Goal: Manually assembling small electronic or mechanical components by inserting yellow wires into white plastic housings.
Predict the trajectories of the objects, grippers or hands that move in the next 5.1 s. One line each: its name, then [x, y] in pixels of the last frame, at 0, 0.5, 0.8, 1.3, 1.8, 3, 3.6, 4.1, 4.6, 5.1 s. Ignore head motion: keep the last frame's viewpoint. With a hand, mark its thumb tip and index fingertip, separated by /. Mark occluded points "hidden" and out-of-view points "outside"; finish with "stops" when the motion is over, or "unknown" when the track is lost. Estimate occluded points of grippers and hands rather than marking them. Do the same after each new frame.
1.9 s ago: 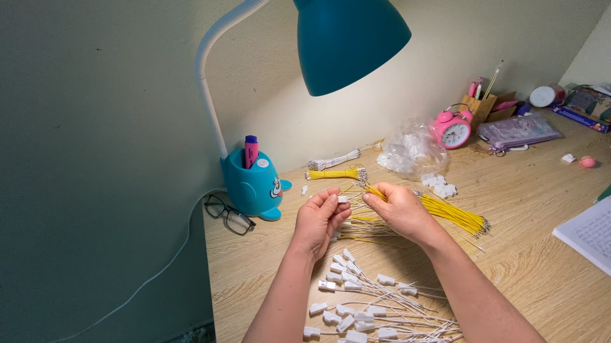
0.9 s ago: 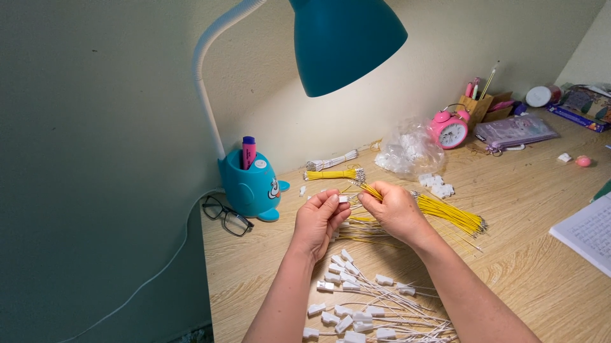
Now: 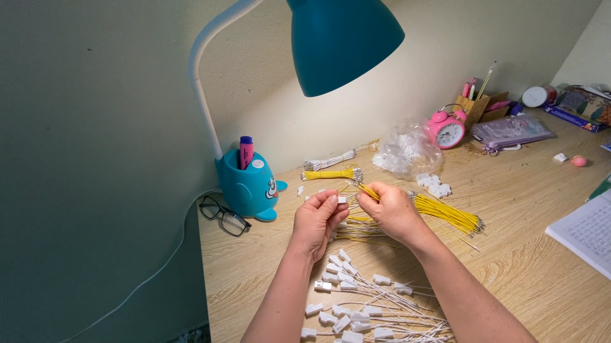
small bunch of yellow wires: [368, 191] [364, 195] [363, 196] [364, 195] [363, 192] [377, 195] [404, 194] [415, 191] [424, 192] [415, 189]
left hand: [335, 198]/[336, 192] [337, 200]/[338, 194] [336, 199]/[337, 193] [341, 200]/[342, 194] [341, 200]/[342, 194] [354, 193]/[357, 191] [375, 210]/[375, 203] [372, 219]/[372, 199] [406, 217]/[408, 196] [372, 220]/[377, 211]
right hand: [358, 200]/[361, 203] [356, 201]/[359, 207] [355, 202]/[359, 207] [356, 202]/[362, 207] [360, 197]/[361, 208] [366, 201]/[363, 203] [391, 201]/[391, 203] [400, 198]/[397, 200] stops

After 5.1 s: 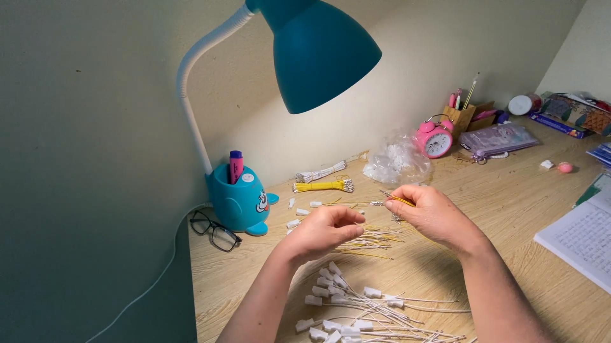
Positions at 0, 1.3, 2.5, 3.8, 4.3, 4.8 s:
small bunch of yellow wires: [402, 200] [408, 199] [408, 201] [407, 202] [413, 217] [412, 216]
white plastic housing with wire: [372, 293] [372, 293] [378, 214] [370, 204] [377, 214] [379, 214]
left hand: [360, 232]/[365, 223] [380, 239]/[377, 226] [372, 217]/[374, 207] [363, 202]/[366, 194] [371, 213]/[373, 205] [377, 214]/[376, 206]
right hand: [389, 208]/[385, 209] [390, 203]/[393, 205] [394, 209]/[393, 211] [393, 208]/[396, 214] [400, 222]/[401, 228] [398, 221]/[400, 225]

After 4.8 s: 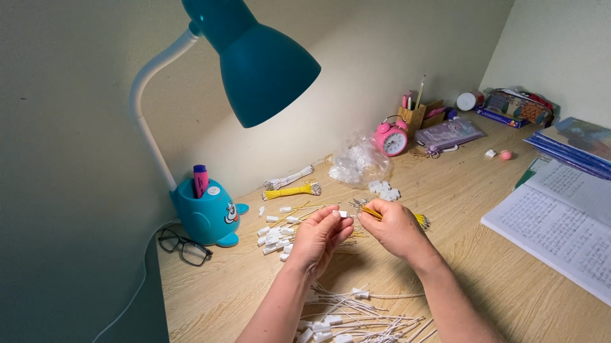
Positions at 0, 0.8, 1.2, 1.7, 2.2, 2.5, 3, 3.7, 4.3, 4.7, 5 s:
small bunch of yellow wires: [371, 212] [368, 211] [365, 210] [365, 207] [362, 206] [358, 208] [362, 205] [372, 190] [391, 181] [381, 213] [379, 223]
white plastic housing with wire: [342, 214] [337, 212] [340, 213] [341, 211] [340, 212] [338, 211] [341, 210] [326, 209] hidden hidden hidden
left hand: [339, 214]/[339, 207] [332, 211]/[335, 206] [334, 211]/[336, 206] [335, 209]/[337, 204] [335, 210]/[336, 204] [333, 209]/[334, 203] [335, 208]/[336, 202] [321, 208]/[321, 203] [306, 212]/[295, 196] [342, 232]/[346, 223] [357, 275]/[357, 269]
right hand: [359, 219]/[362, 223] [356, 216]/[359, 223] [353, 214]/[356, 218] [353, 213]/[353, 217] [352, 214]/[354, 219] [350, 214]/[349, 217] [350, 212]/[350, 214] [370, 189]/[365, 200] [391, 183]/[386, 191] [372, 220]/[375, 222] [377, 234]/[382, 235]

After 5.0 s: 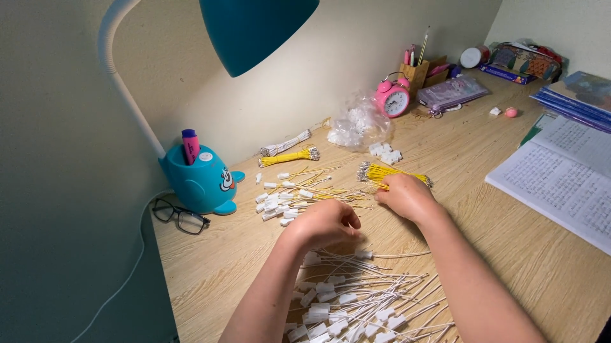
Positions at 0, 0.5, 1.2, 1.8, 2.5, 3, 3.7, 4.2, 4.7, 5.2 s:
small bunch of yellow wires: [381, 185] [383, 185] [385, 184] [394, 144] [379, 164] [373, 166] [374, 164] stops
white plastic housing with wire: [364, 254] [368, 253] [374, 249] [355, 191] [338, 176] [337, 174] [341, 176] [339, 173] stops
left hand: [360, 237]/[360, 231] [366, 259]/[364, 248] [374, 253]/[370, 246] [361, 194]/[363, 184] [335, 177]/[337, 167] [332, 173]/[334, 166] [332, 170]/[339, 169] [333, 166]/[339, 166] [332, 161]/[336, 163] [329, 163]/[334, 163]
right hand: [379, 196]/[384, 197] [382, 193]/[386, 192] [387, 189]/[391, 190] [392, 151]/[387, 156] [366, 175]/[368, 180] stops

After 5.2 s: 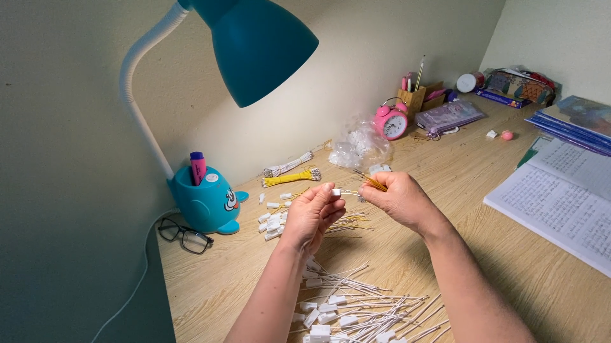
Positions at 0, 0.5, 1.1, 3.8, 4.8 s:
small bunch of yellow wires: [376, 184] [373, 186] [366, 189] hidden [314, 248]
left hand: [329, 184]/[334, 184] [334, 186]/[338, 188] [340, 189]/[341, 191] [331, 199]/[334, 190] [320, 201]/[323, 191]
right hand: [361, 195]/[365, 198] [357, 197]/[359, 198] [356, 199]/[356, 200] [437, 327]/[447, 327] [302, 260]/[316, 261]

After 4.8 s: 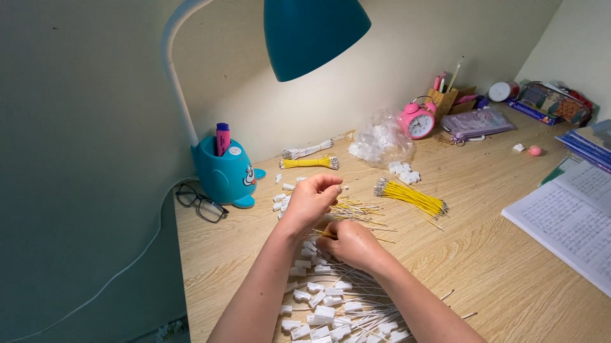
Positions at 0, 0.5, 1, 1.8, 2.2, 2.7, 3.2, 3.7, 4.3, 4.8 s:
small bunch of yellow wires: [326, 233] [330, 246] [347, 228] [349, 219] [352, 218] [365, 209] [360, 213] stops
left hand: [339, 189]/[342, 180] [315, 215]/[323, 207] [322, 250]/[333, 225] [340, 225]/[340, 216] [337, 224]/[339, 220] [326, 220]/[330, 212] [322, 219]/[327, 209] [325, 220]/[328, 210] stops
right hand: [313, 243]/[326, 247] [322, 255]/[332, 256] [353, 235]/[348, 238] [351, 225]/[349, 227] [355, 220]/[352, 224] [356, 211]/[354, 214] [349, 217]/[353, 222] stops

